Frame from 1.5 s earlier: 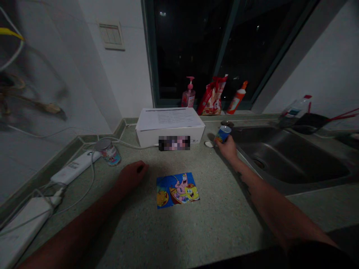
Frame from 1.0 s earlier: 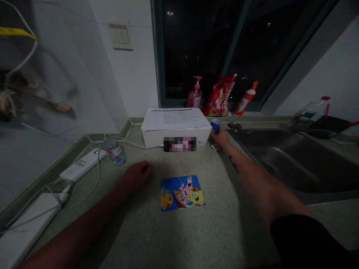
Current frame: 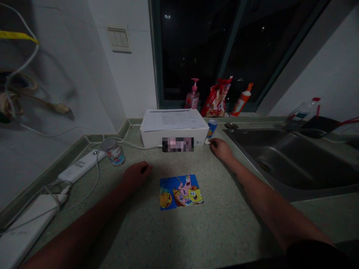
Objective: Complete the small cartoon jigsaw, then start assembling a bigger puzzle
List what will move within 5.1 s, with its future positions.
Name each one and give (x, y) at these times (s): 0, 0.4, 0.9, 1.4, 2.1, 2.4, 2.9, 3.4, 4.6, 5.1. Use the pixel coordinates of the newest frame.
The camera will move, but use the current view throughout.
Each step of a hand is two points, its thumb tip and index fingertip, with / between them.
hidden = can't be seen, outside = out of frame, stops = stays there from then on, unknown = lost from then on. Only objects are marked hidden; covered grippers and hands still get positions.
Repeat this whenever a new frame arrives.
small SpongeBob jigsaw: (181, 192) (181, 192) (181, 192) (181, 192) (181, 192) (181, 191) (183, 191) (194, 186) (204, 177) (210, 170)
left hand: (150, 166)/(148, 173) (151, 167)/(149, 172) (151, 171)/(150, 173) (154, 208)/(157, 193) (161, 236)/(163, 203) (155, 225)/(155, 199) (162, 225)/(162, 198) (178, 222)/(179, 192) (193, 217)/(193, 194) (203, 203)/(200, 185)
right hand: (212, 145)/(210, 142) (213, 142)/(211, 134) (219, 146)/(218, 140) (213, 213)/(205, 196) (207, 224)/(198, 203) (211, 221)/(210, 194) (216, 216)/(218, 189) (221, 205)/(222, 182) (233, 201)/(226, 190) (236, 191)/(229, 182)

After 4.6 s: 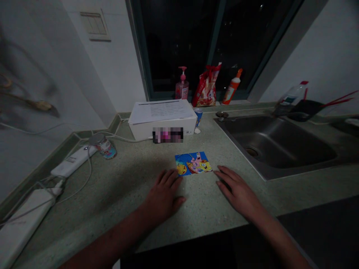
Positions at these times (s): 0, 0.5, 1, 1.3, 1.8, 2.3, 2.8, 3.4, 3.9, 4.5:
small SpongeBob jigsaw: (193, 164) (199, 157) (202, 151) (203, 148) (205, 143) (206, 142) stops
left hand: (182, 199)/(183, 179) (191, 187)/(190, 171) (196, 177)/(195, 163) (199, 172)/(196, 158) (203, 165)/(198, 153) (204, 163)/(200, 152) stops
right hand: (219, 182)/(214, 173) (222, 174)/(216, 166) (220, 167)/(214, 160) (221, 163)/(215, 157) (222, 157)/(217, 150) (223, 156)/(217, 150) (223, 155)/(218, 149) (223, 156)/(218, 148) (223, 155)/(219, 149) (232, 153)/(226, 149)

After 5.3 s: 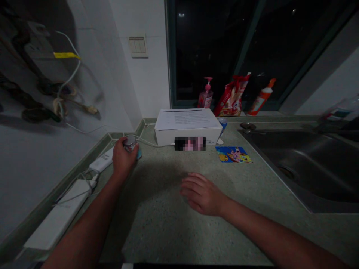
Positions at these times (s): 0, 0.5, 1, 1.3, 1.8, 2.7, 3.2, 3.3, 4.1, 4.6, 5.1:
clear puzzle jar with light blue label: (133, 148) (188, 177) (188, 184) (187, 179) (189, 175) (191, 173) (191, 171) (192, 171) (192, 172) (191, 171) (195, 171)
silver metal jar lid: (130, 140) (174, 175) (172, 179) (173, 177) (173, 172) (177, 175) (176, 177) (176, 178) (179, 177) stops
left hand: (136, 145)/(127, 139) (183, 183)/(179, 166) (175, 175)/(177, 173) (174, 169)/(177, 172) (176, 174)/(176, 166) (182, 182)/(179, 169) (183, 184)/(180, 170) (184, 185)/(180, 170) (186, 185)/(184, 171) stops
right hand: (189, 198)/(179, 194) (190, 190)/(188, 167) (187, 198)/(186, 176) (191, 190)/(187, 171) (193, 182)/(191, 167) (204, 177)/(194, 163) (197, 177)/(198, 157) (196, 177)/(198, 157) (192, 179)/(197, 157) (187, 181)/(191, 159) (190, 179)/(196, 157)

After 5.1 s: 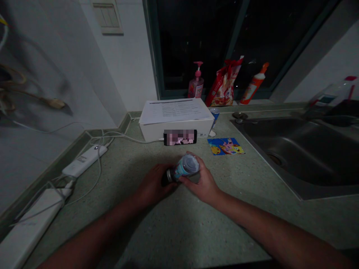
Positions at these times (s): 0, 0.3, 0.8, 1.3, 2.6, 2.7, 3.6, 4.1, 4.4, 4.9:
clear puzzle jar with light blue label: (186, 167) (189, 166) (199, 155) (201, 154) (202, 154) (200, 154) (182, 168) stops
silver metal jar lid: (170, 176) (170, 175) (167, 174) (161, 166) (158, 164) (157, 163) (162, 170) (161, 168) (161, 168) (163, 171)
left hand: (176, 184)/(175, 168) (175, 184)/(175, 168) (176, 182)/(173, 165) (166, 170)/(164, 157) (157, 161)/(161, 157) (150, 157)/(161, 156) (169, 178)/(166, 162) (168, 175)/(166, 162) (168, 173)/(166, 162) (170, 180)/(165, 163)
right hand: (180, 177)/(186, 153) (184, 175)/(192, 151) (195, 162)/(203, 143) (194, 160)/(202, 141) (210, 144)/(205, 148) (205, 148)/(203, 149) (188, 176)/(191, 152) (186, 176)/(187, 158) (187, 176)/(187, 160) (186, 176)/(189, 155)

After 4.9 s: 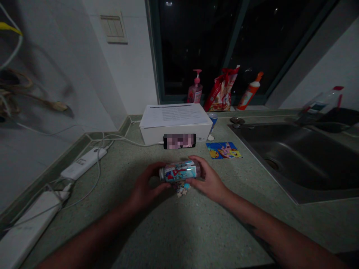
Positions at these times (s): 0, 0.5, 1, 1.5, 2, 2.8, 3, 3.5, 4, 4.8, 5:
clear puzzle jar with light blue label: (181, 172) (187, 162) (237, 137) (224, 125) (220, 126) stops
silver metal jar lid: (162, 174) (158, 170) (158, 170) (159, 170) (160, 171) (167, 176) (167, 179) (209, 152) (223, 138) (221, 135) (219, 135)
left hand: (169, 183)/(165, 166) (166, 176)/(161, 164) (165, 175)/(161, 162) (166, 177)/(163, 164) (166, 178)/(164, 165) (171, 186)/(167, 168) (174, 189)/(169, 169) (167, 178)/(168, 170) stops
right hand: (186, 180)/(188, 159) (197, 163)/(195, 148) (247, 130)/(243, 133) (223, 122)/(231, 116) (216, 131)/(221, 129) (182, 180)/(174, 167) (179, 183)/(170, 177) (210, 148)/(209, 147) (224, 134)/(226, 133) (226, 134)/(224, 131) (225, 142)/(224, 139)

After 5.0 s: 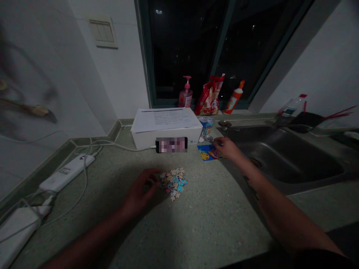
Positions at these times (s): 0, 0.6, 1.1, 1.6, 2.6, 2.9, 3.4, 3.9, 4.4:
left hand: (158, 182)/(160, 174) (159, 183)/(161, 175) (159, 183)/(162, 176) (159, 182)/(161, 175) (169, 191)/(173, 182) (168, 191)/(173, 183) (165, 190)/(171, 184) (164, 185)/(165, 181) (157, 179)/(158, 178)
right hand: (214, 144)/(213, 142) (202, 157)/(206, 147) (203, 157)/(206, 148) (213, 151)/(215, 147) (181, 174)/(176, 172) (178, 177)/(172, 175) (176, 180)/(173, 179) (173, 181)/(168, 180) (174, 178)/(168, 175)

